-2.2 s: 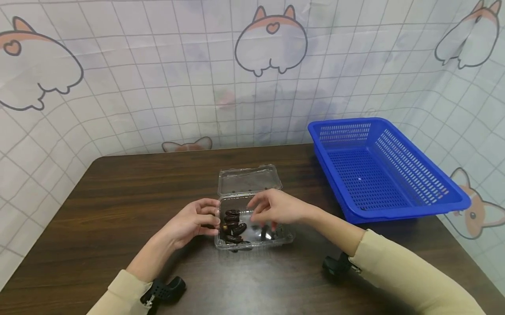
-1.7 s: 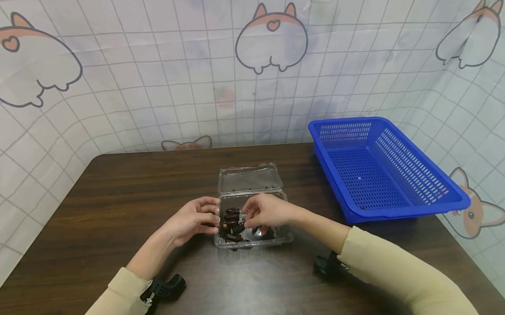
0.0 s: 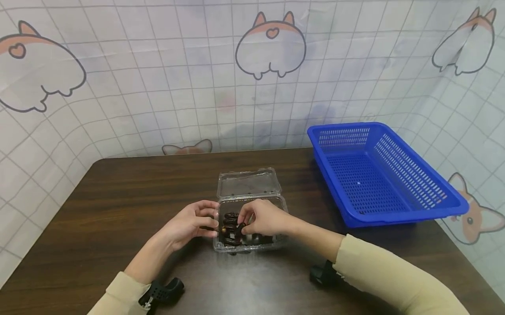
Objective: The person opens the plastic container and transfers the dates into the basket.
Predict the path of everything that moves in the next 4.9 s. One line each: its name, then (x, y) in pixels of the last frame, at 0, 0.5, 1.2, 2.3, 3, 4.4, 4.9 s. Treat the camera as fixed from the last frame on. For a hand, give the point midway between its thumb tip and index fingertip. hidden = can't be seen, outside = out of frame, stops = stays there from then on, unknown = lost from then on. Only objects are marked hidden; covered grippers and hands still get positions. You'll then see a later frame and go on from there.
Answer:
dark brown date: (238, 231) (240, 225) (239, 214) (242, 205) (248, 199) (263, 191) (273, 184)
right hand: (241, 226) (241, 220) (241, 213) (244, 200) (249, 195) (265, 188) (274, 181)

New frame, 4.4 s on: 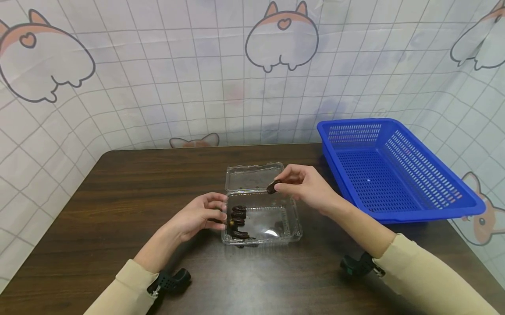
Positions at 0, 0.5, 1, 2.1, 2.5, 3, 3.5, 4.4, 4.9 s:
dark brown date: (273, 187) (283, 181) (297, 172) (338, 167) (353, 169) (361, 175) (367, 183) (377, 198) (377, 198)
right hand: (274, 184) (284, 177) (296, 168) (337, 162) (350, 164) (356, 168) (354, 168) (289, 182) (268, 196)

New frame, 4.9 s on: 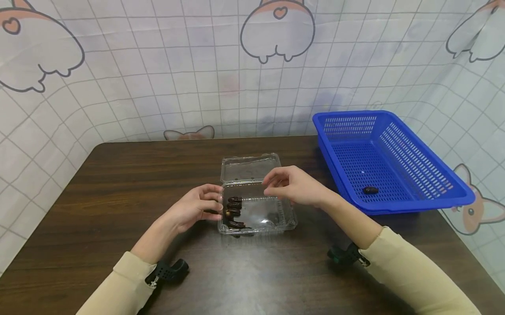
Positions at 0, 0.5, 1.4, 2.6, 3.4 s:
dark brown date: (231, 214) (231, 214) (231, 212) (243, 199) (289, 176)
right hand: (263, 188) (246, 200) (231, 211) (242, 199) (288, 173)

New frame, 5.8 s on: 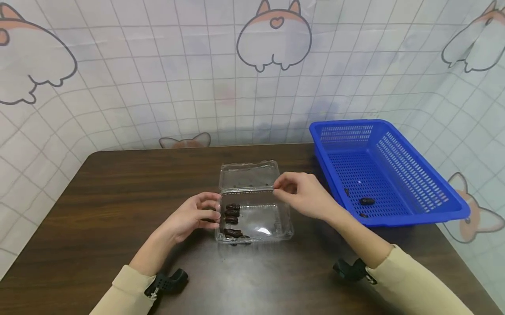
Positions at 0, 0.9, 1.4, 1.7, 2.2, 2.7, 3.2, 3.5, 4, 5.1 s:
dark brown date: (233, 207) (233, 207) (233, 207) (228, 209) (228, 209) (233, 206) (248, 191) (261, 184) (277, 176) (298, 170)
right hand: (273, 190) (236, 206) (233, 207) (231, 210) (231, 209) (237, 205) (250, 191) (263, 183) (279, 177) (298, 172)

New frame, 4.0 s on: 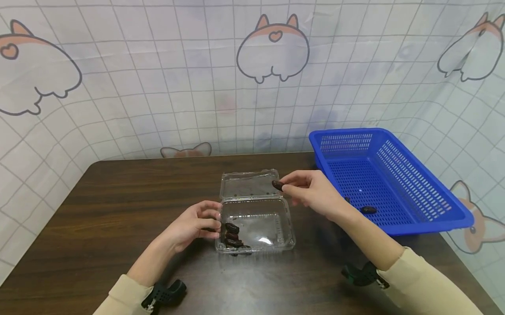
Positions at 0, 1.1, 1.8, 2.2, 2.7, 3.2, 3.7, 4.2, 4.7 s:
dark brown date: (278, 185) (298, 178) (325, 175) (337, 175) (349, 177) (356, 192) (355, 212) stops
right hand: (280, 185) (299, 180) (322, 177) (334, 178) (347, 180) (356, 182) (342, 177) (310, 177) (281, 192)

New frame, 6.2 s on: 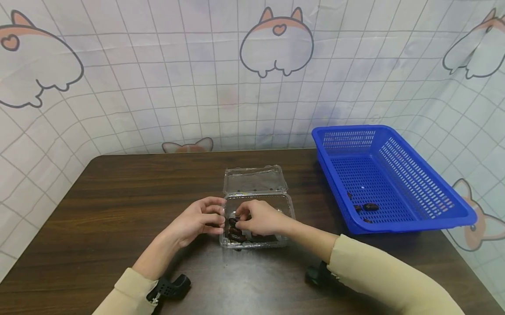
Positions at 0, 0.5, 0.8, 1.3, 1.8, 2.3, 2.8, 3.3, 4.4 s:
dark brown date: (234, 222) (233, 222) (233, 222) (234, 221) (241, 216) (260, 205) (282, 190) (297, 183) (344, 179)
right hand: (237, 218) (233, 222) (234, 222) (236, 219) (241, 215) (256, 202) (280, 187) (295, 182) (339, 176)

